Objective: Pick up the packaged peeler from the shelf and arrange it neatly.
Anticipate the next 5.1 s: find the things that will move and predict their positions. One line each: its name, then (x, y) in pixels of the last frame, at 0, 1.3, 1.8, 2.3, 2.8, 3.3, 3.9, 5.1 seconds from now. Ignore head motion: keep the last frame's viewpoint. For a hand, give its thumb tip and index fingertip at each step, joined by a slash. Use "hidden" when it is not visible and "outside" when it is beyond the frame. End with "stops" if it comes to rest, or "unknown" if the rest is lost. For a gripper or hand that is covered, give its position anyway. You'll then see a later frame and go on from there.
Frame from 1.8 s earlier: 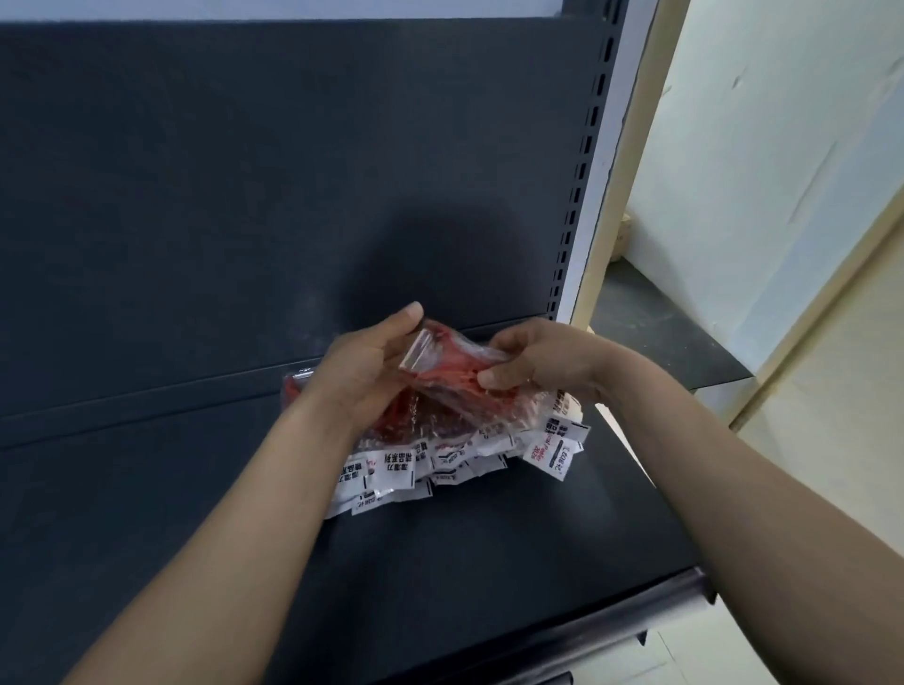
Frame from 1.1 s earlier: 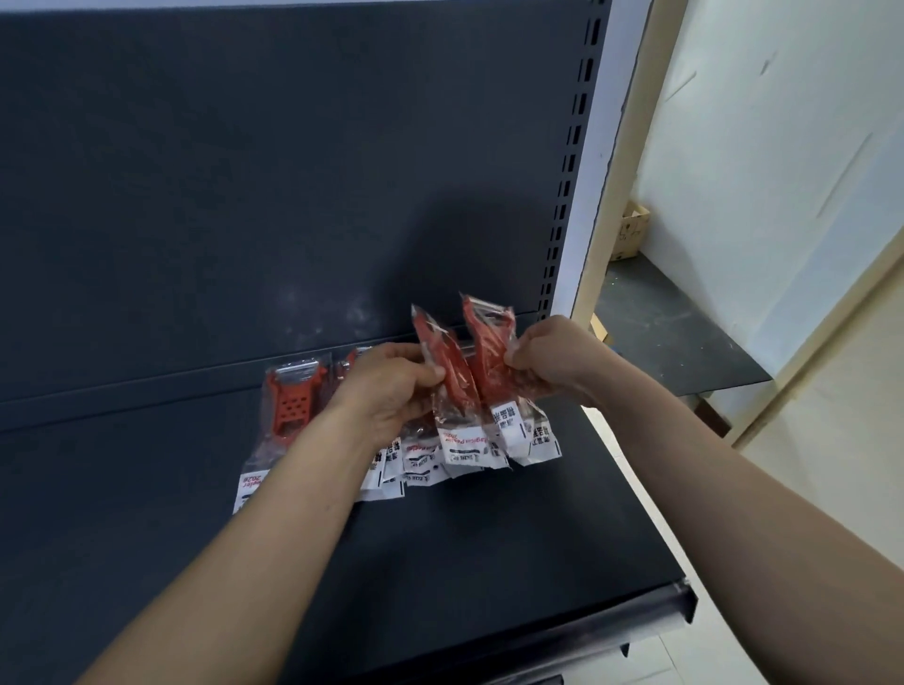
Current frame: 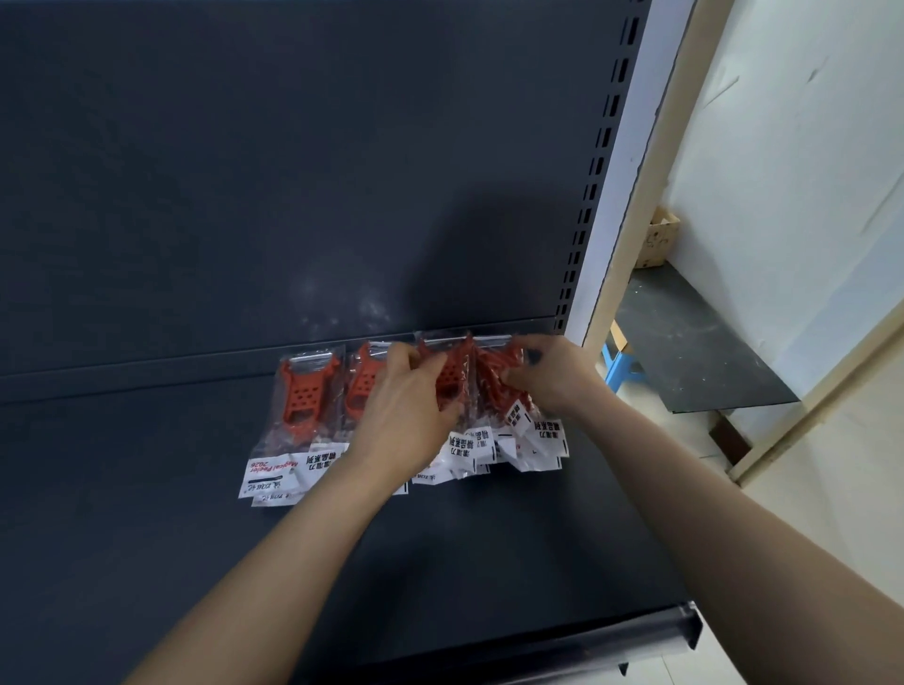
left hand: (464, 398)/(444, 350) (336, 412)/(311, 400) (386, 413)/(365, 402) (344, 404)/(355, 388) outside outside outside outside
right hand: (504, 367)/(508, 337) (486, 358)/(503, 358) (460, 379)/(471, 386) (462, 369)/(468, 377) (47, 498)/(94, 437) outside outside outside

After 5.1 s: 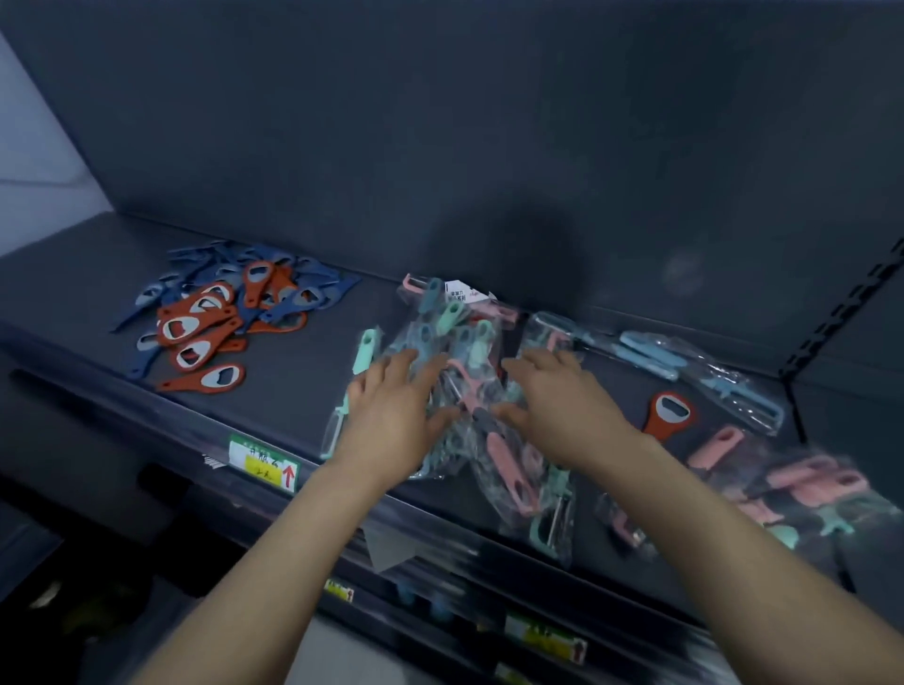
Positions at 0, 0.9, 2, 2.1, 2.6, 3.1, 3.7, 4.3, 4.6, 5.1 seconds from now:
red peeler in clear bag: hidden hidden (508, 352) (510, 351) (526, 334) (453, 359) (526, 358) (581, 389) (594, 378) (656, 384)
bunch of bagged pink peelers: hidden hidden hidden hidden hidden hidden hidden hidden (457, 360) (550, 367)
pile of bagged pastel peelers: (459, 403) (438, 385) (443, 390) (443, 390) (450, 390) (424, 382) (460, 383) (459, 382) (459, 381) (467, 382)
left hand: (454, 398)/(442, 346) (429, 368)/(441, 333) (439, 368)/(409, 297) (414, 364)/(376, 304) (430, 374)/(423, 334) (370, 346)/(366, 338) (403, 357)/(414, 345) (445, 394)/(433, 399) (448, 388)/(435, 377) (544, 403)/(536, 381)
right hand: (491, 399)/(502, 349) (484, 366)/(497, 347) (522, 362)/(538, 346) (529, 356)/(535, 347) (530, 318)/(575, 295) (423, 376)/(480, 344) (505, 383)/(524, 387) (555, 431)/(585, 431) (579, 416)/(599, 411) (624, 415)/(646, 416)

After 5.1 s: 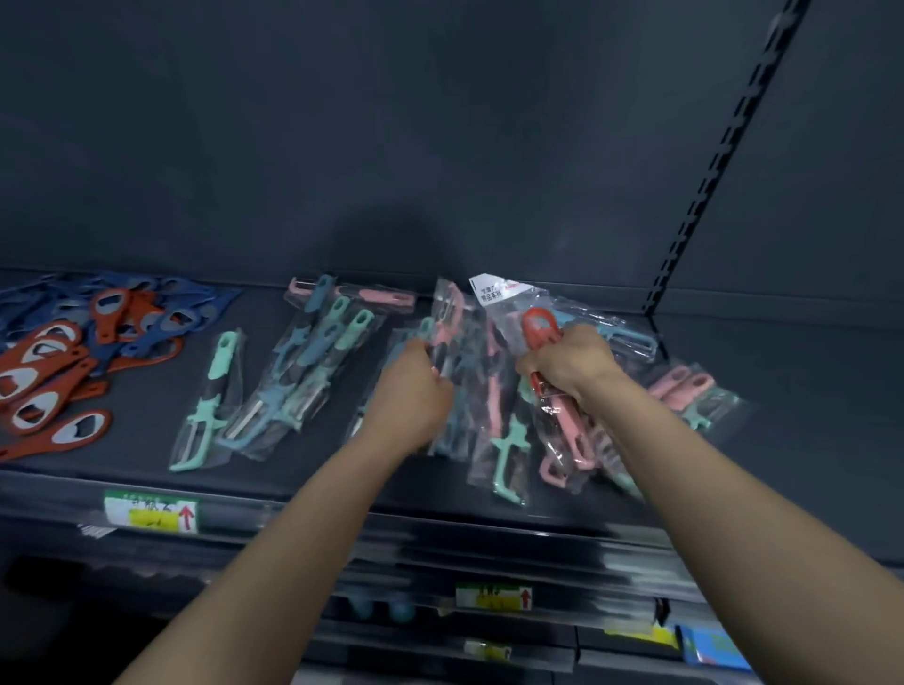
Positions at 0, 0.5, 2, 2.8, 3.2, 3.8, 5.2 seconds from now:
red peeler in clear bag: (540, 336) (694, 367) (629, 359) (698, 328) outside outside outside
bunch of bagged pink peelers: (444, 339) (492, 384) (559, 403) (580, 361) (807, 419) outside outside
left hand: (443, 374)/(433, 355) (489, 393)/(483, 393) (569, 431)/(542, 408) (607, 380)/(600, 370) outside/(850, 428) outside outside
right hand: (519, 370)/(537, 366) (644, 390)/(691, 392) (604, 397)/(631, 390) (653, 372)/(671, 366) (843, 417)/(884, 415) outside outside

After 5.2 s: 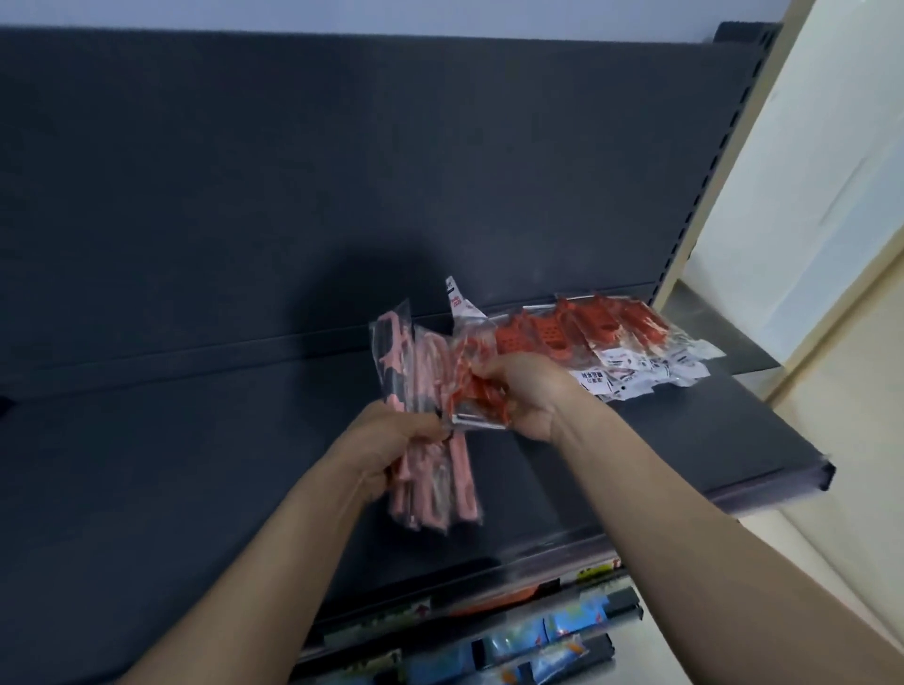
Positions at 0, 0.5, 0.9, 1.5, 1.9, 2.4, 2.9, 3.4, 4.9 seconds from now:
red peeler in clear bag: (477, 370) (505, 347) (525, 332) (581, 311) (558, 320) (549, 334) stops
bunch of bagged pink peelers: (422, 427) (398, 402) (409, 388) (453, 355) (446, 359) (440, 361) (439, 359) (432, 361) (372, 392)
pink peeler in clear bag: hidden hidden hidden hidden hidden hidden hidden (486, 335) (452, 350)
left hand: (445, 443)/(451, 426) (418, 411)/(410, 397) (431, 399)/(427, 385) (473, 370)/(474, 355) (467, 376)/(468, 362) (461, 379)/(461, 363) (460, 376)/(459, 360) (458, 372)/(458, 347) (409, 397)/(405, 387)
right hand: (472, 377)/(464, 373) (517, 354)/(516, 313) (541, 313)/(552, 306) (590, 315)/(602, 312) (577, 314)/(595, 334) (565, 314)/(578, 309) (545, 335)/(561, 331) (444, 347)/(442, 347) (478, 382)/(466, 366)

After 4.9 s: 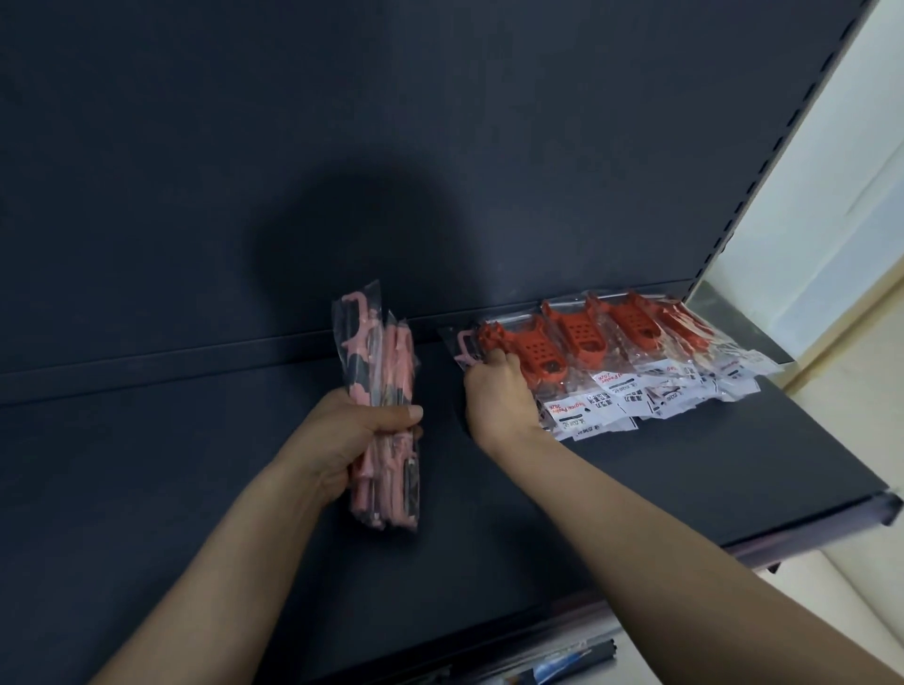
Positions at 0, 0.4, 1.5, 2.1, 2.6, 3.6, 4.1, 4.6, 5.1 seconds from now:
bunch of bagged pink peelers: (379, 410) (394, 414) (374, 405) (345, 390) (349, 412) (371, 422) (375, 416) (338, 402) (288, 403)
pink peeler in clear bag: (477, 370) (506, 387) (456, 418) stops
pink peeler in clear bag: hidden hidden (391, 411) (436, 354) (440, 400) (448, 401) (433, 397) stops
pink peeler in clear bag: hidden hidden hidden hidden hidden (395, 438) (410, 427) (429, 371) (370, 392)
left hand: (421, 416)/(416, 403) (419, 402)/(424, 401) (404, 423)/(409, 401) (380, 393)/(370, 376) (387, 414)/(375, 400) (387, 410)/(392, 404) (400, 413)/(402, 402) (373, 400)/(374, 395) (321, 400)/(325, 390)
right hand: (498, 395)/(483, 374) (485, 374)/(466, 366) (406, 355)/(420, 361) (460, 360)/(481, 349) (467, 416)/(459, 400) (468, 412)/(461, 398) (411, 391)/(417, 416) (425, 363)/(429, 347) (400, 383)/(361, 378)

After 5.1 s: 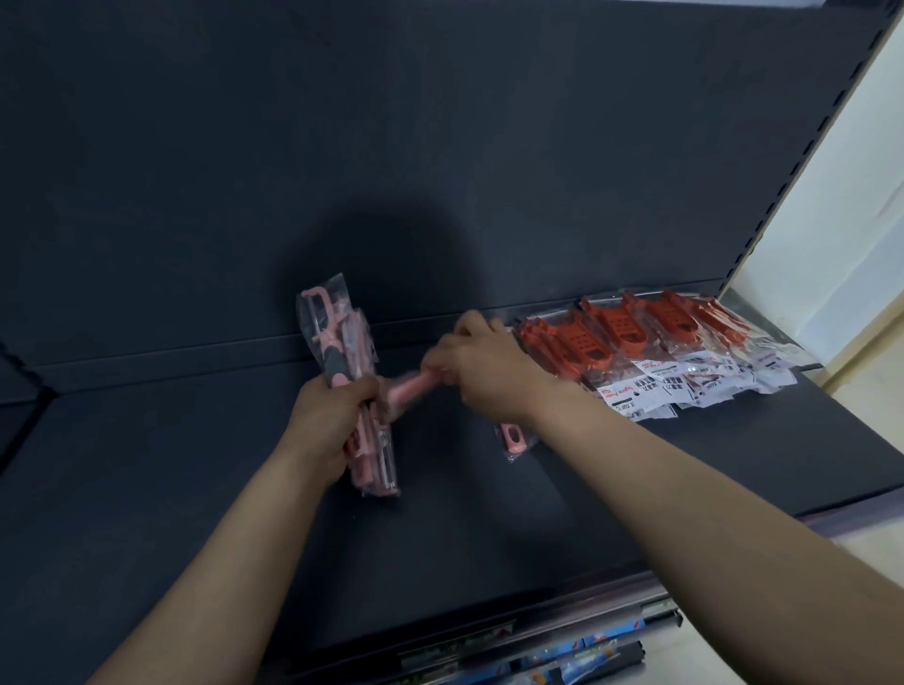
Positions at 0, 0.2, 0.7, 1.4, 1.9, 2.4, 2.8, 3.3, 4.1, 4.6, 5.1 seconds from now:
bunch of bagged pink peelers: (353, 387) (348, 391) (362, 388) (381, 399) (396, 401) (438, 405) (439, 389) (430, 383) (340, 379) (360, 399) (361, 409)
pink peeler in clear bag: (501, 417) (501, 417) (501, 417) (501, 417) (528, 364) (534, 374) stops
pink peeler in clear bag: (500, 374) (500, 374) (500, 374) (500, 374) (509, 378) (517, 380) (516, 376) hidden hidden (508, 384) (508, 384)
pink peeler in clear bag: (431, 376) (444, 403) (430, 399) (471, 388) (479, 396) stops
pink peeler in clear bag: hidden hidden hidden hidden hidden hidden hidden (451, 368) (433, 329) (438, 405) (446, 390)
left hand: (384, 384)/(385, 376) (380, 387)/(379, 381) (393, 385)/(393, 379) (412, 395)/(410, 390) (427, 395)/(426, 390) (470, 403)/(467, 395) (470, 381)/(467, 377) (457, 381)/(460, 368) (378, 374)/(372, 368) (398, 397)/(393, 392) (397, 397)/(393, 396)
right hand: (456, 370)/(418, 365) (453, 399)/(419, 397) (418, 407)/(439, 377) (465, 395)/(474, 379) (514, 377)/(511, 366) (514, 379)/(520, 385) (512, 379)/(514, 379) (450, 353)/(444, 364) (445, 326)/(447, 321) (467, 444)/(435, 432) (442, 421)/(439, 409)

